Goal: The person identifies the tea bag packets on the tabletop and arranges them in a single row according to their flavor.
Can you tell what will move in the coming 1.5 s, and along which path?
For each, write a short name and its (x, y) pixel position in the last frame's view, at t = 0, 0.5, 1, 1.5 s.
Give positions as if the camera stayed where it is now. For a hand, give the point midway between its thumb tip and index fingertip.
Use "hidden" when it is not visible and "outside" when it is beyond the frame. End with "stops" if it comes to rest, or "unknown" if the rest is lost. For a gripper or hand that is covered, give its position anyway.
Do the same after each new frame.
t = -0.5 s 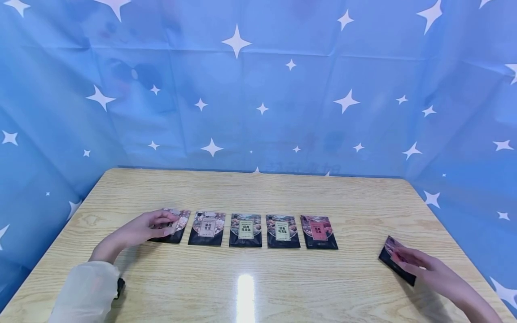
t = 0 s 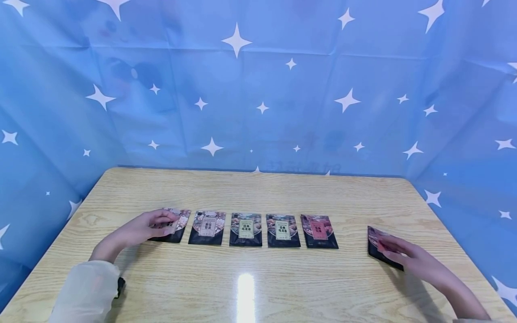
red and black tea bag packet: (386, 249) (366, 239) (354, 235) hidden
right hand: (387, 243) (369, 235) (360, 233) unknown

